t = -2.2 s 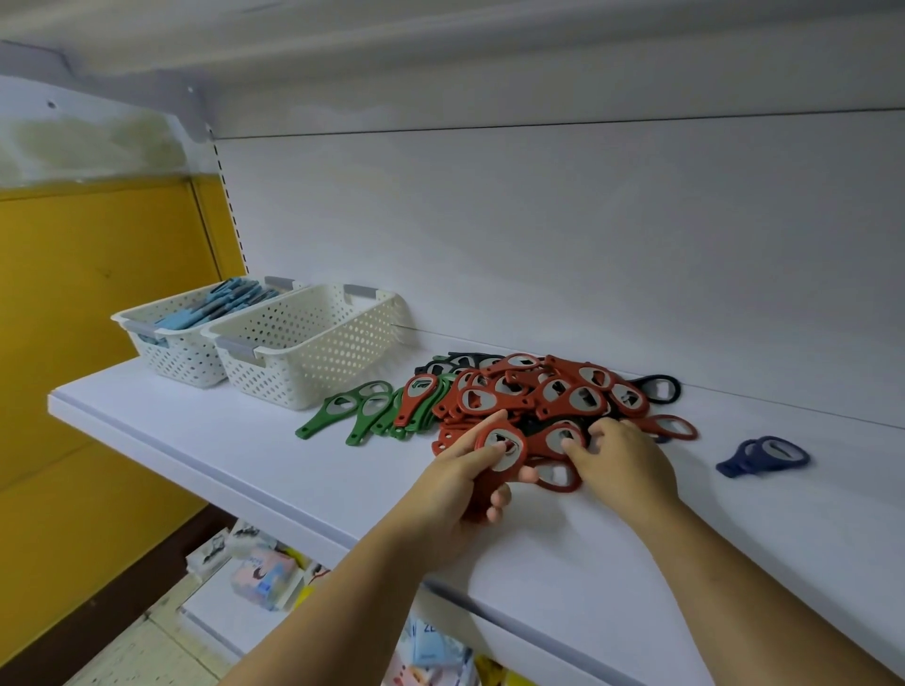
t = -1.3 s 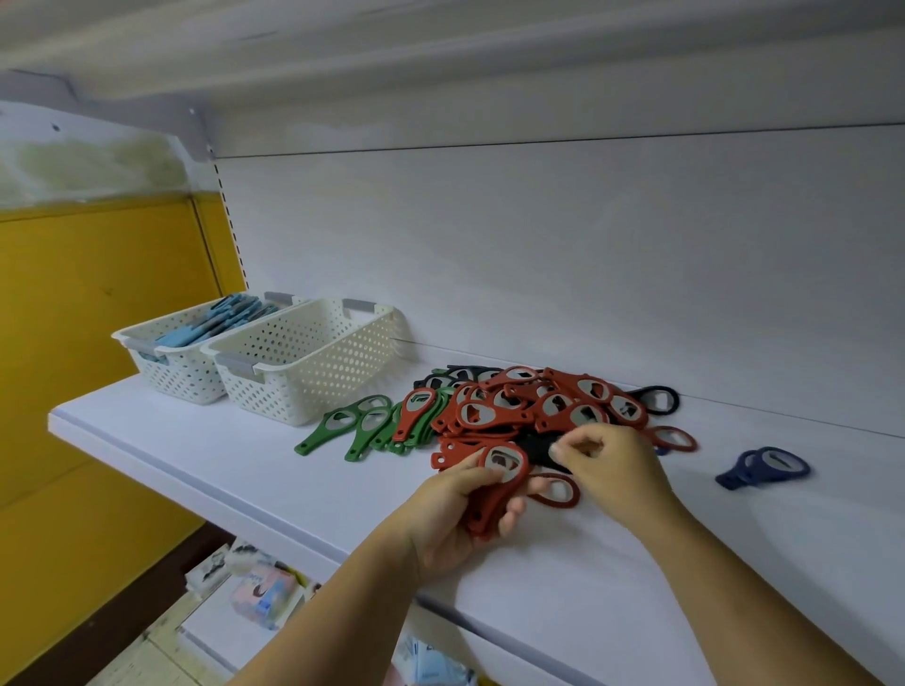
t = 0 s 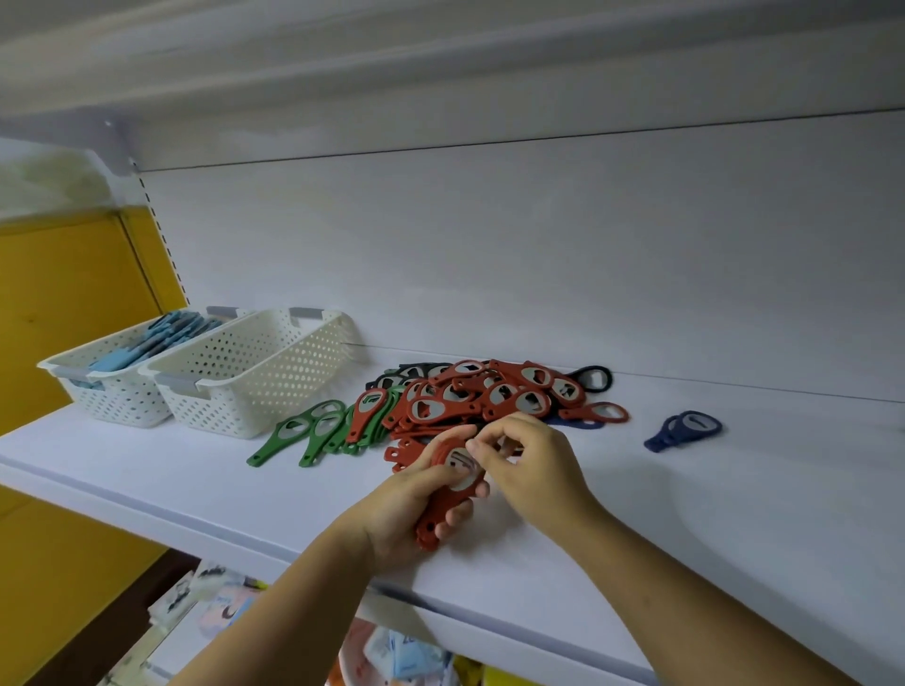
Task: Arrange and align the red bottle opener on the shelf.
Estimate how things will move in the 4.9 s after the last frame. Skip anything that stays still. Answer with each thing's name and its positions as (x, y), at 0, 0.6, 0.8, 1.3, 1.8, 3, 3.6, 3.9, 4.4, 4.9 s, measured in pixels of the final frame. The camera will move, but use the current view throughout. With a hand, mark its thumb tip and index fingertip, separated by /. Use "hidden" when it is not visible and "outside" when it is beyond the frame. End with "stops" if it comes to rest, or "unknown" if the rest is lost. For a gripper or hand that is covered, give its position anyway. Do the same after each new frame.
stack of red bottle openers: (448, 488) (861, 545) outside outside (862, 525) (857, 427) (868, 427) (868, 424) (866, 439) (862, 428)
left hand: (477, 474)/(487, 434) (844, 517)/(838, 488) outside outside (868, 544)/(872, 466) (801, 517)/(814, 476) (792, 526)/(829, 503) (810, 534)/(846, 517) (806, 528)/(846, 518) (809, 539)/(849, 526)
right hand: (468, 442)/(474, 448) (771, 591)/(787, 610) (872, 627)/(875, 633) (855, 641)/(869, 648) (831, 580)/(850, 604) (860, 442)/(897, 475) (868, 426)/(901, 474) (840, 424)/(886, 460) (827, 425)/(876, 435) (859, 459)/(897, 457)

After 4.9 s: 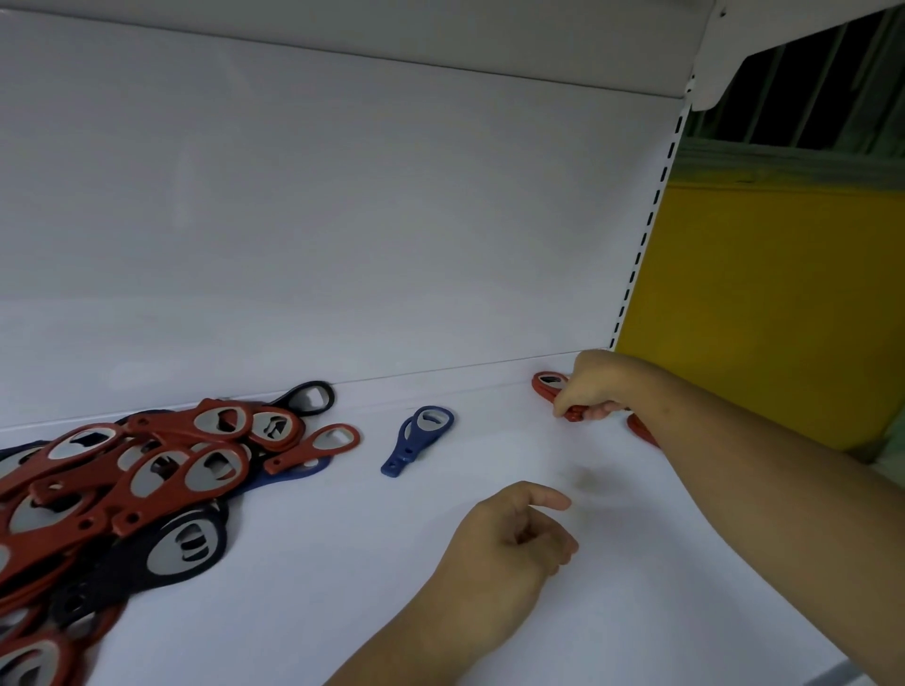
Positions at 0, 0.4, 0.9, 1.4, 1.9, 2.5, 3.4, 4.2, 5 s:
left hand: (546, 531)/(573, 506) (542, 538)/(575, 518) (446, 538)/(477, 521) outside outside outside outside outside outside
right hand: (555, 414)/(577, 404) (558, 413)/(577, 404) (450, 478)/(450, 494) outside/(112, 646) outside outside/(48, 652) (72, 612)/(42, 610) (43, 482)/(18, 500) (247, 441)/(261, 440)

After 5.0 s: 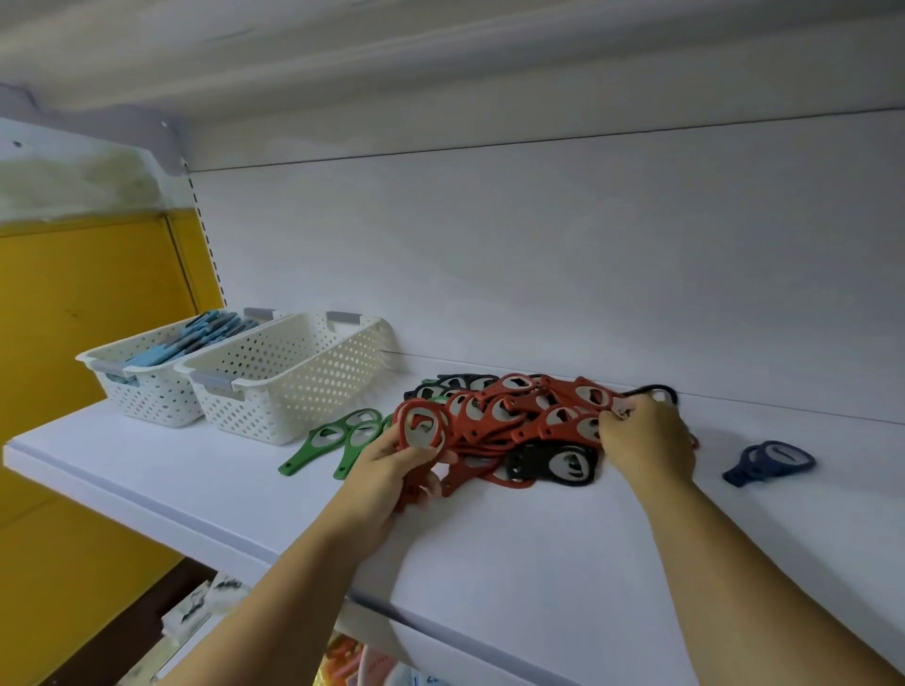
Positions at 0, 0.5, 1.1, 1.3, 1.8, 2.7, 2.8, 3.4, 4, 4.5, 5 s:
stack of red bottle openers: (420, 441) (405, 446) (429, 462) (437, 467) (699, 478) outside outside outside outside outside outside
left hand: (435, 448)/(443, 436) (425, 460)/(430, 443) (462, 470)/(466, 473) (462, 479)/(468, 487) (698, 476)/(713, 482) outside outside outside outside (703, 467)/(725, 465) (542, 477)/(557, 487)
right hand: (615, 410)/(620, 415) (594, 383)/(597, 382) (454, 437)/(461, 424) (454, 443)/(458, 420) (687, 545)/(705, 548) (895, 656)/outside (887, 666)/outside outside outside (803, 488)/(870, 535) (616, 412)/(600, 390)

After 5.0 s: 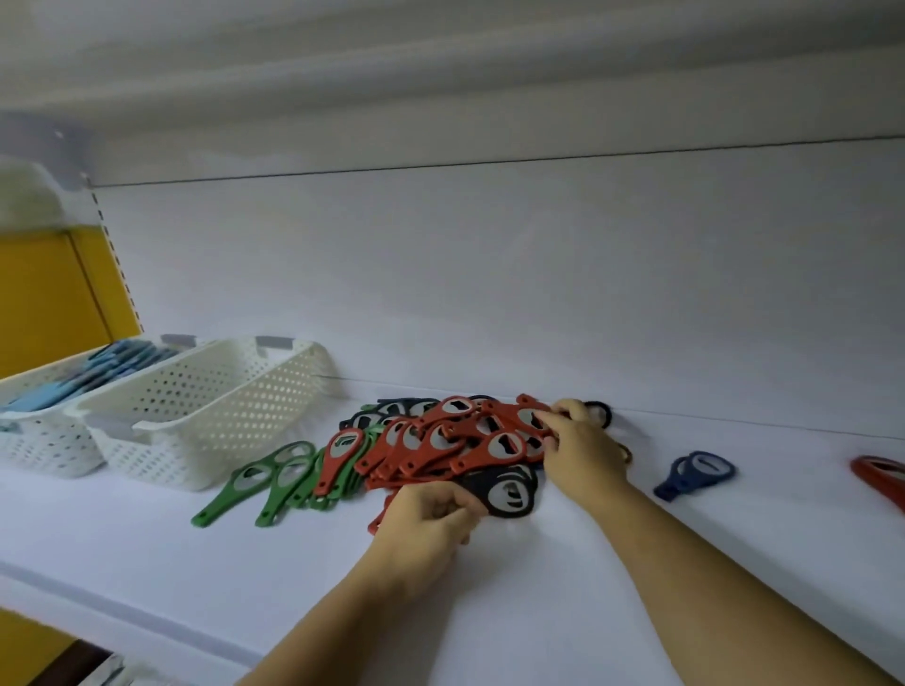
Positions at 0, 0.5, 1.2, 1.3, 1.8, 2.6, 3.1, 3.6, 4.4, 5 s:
stack of red bottle openers: hidden (498, 446) (445, 458) (438, 459) (443, 466) (441, 465) (456, 473) (536, 418) (561, 430) (567, 460)
red bottle opener: (604, 456) (604, 456) (604, 456) (604, 456) (604, 456) (604, 456) (604, 456) (586, 454) (591, 449) (592, 467)
left hand: (476, 509)/(489, 519) (479, 482)/(464, 451) (432, 482)/(454, 465) (428, 483)/(448, 466) (436, 475)/(453, 463) (425, 471)/(447, 460) (447, 493)/(454, 464) (529, 434)/(537, 411) (545, 438)/(567, 423) (588, 506)/(606, 471)
right hand: (551, 432)/(536, 409) (532, 405)/(521, 411) (518, 445)/(526, 456) (517, 434)/(522, 448) (473, 433)/(476, 439) (534, 409)/(519, 413) (494, 427)/(493, 435) (613, 461)/(587, 447) (590, 425)/(586, 420) (568, 447)/(561, 419)

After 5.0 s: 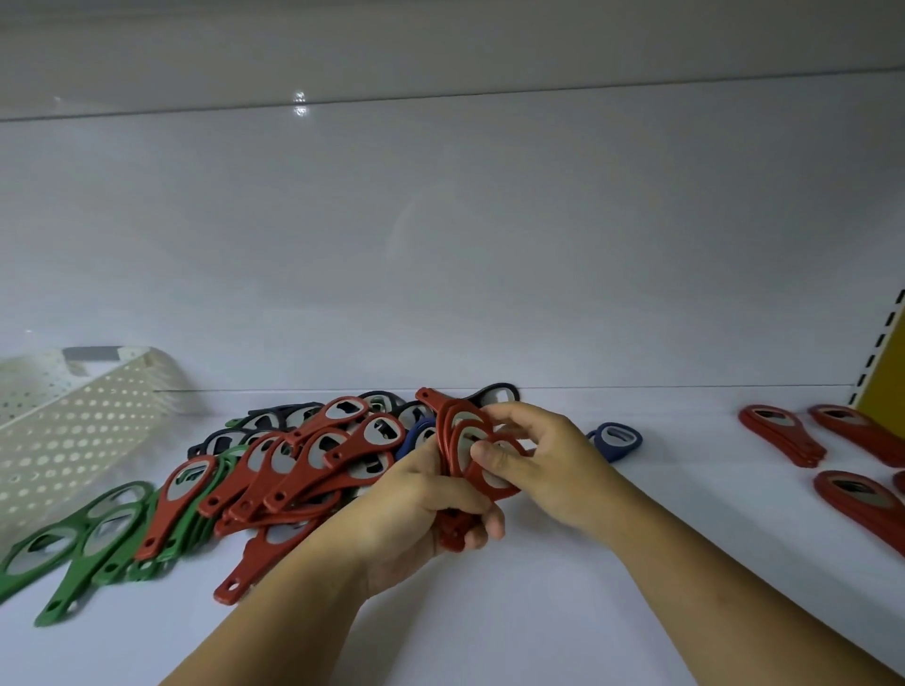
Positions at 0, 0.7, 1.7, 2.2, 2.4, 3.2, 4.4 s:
stack of red bottle openers: (468, 460) (484, 498) (493, 466) (480, 478) (475, 468) outside hidden
left hand: (494, 516)/(514, 466) (518, 518)/(527, 508) (507, 503)/(511, 405) (493, 480)/(493, 417) (499, 467)/(488, 402) (634, 667)/(619, 562) (395, 410)/(391, 418)
right hand: (466, 445)/(460, 410) (437, 448)/(442, 440) (466, 534)/(464, 507) (469, 534)/(483, 530) (467, 515)/(486, 514) outside (483, 412)/(497, 444)

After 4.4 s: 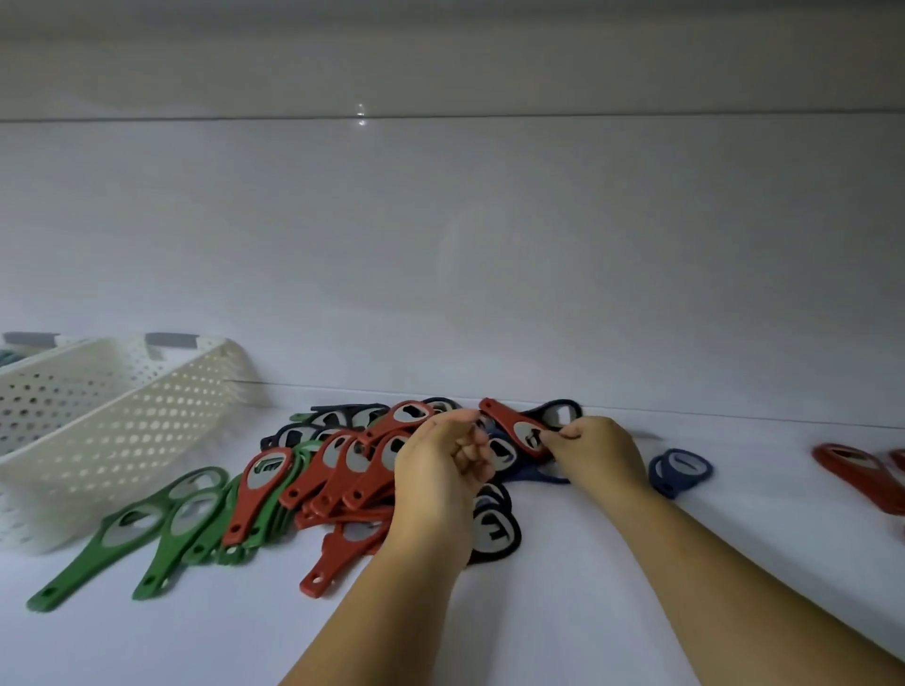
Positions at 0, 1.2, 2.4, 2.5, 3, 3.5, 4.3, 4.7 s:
stack of red bottle openers: hidden (443, 490) (426, 515) (397, 510) (321, 552) (307, 570) (328, 560) (304, 583)
left hand: (475, 421)/(477, 430) (429, 512)/(459, 507) (434, 525)/(455, 495) (405, 521)/(425, 473) (336, 554)/(362, 515) (301, 503)/(362, 507) (346, 564)/(361, 495) (335, 519)/(363, 521)
right hand: (547, 429)/(562, 464) (541, 431)/(537, 432) (450, 433)/(437, 433) (476, 431)/(465, 426) (411, 464)/(400, 432) (323, 534)/(311, 518) (416, 454)/(426, 445) (429, 439)/(427, 439)

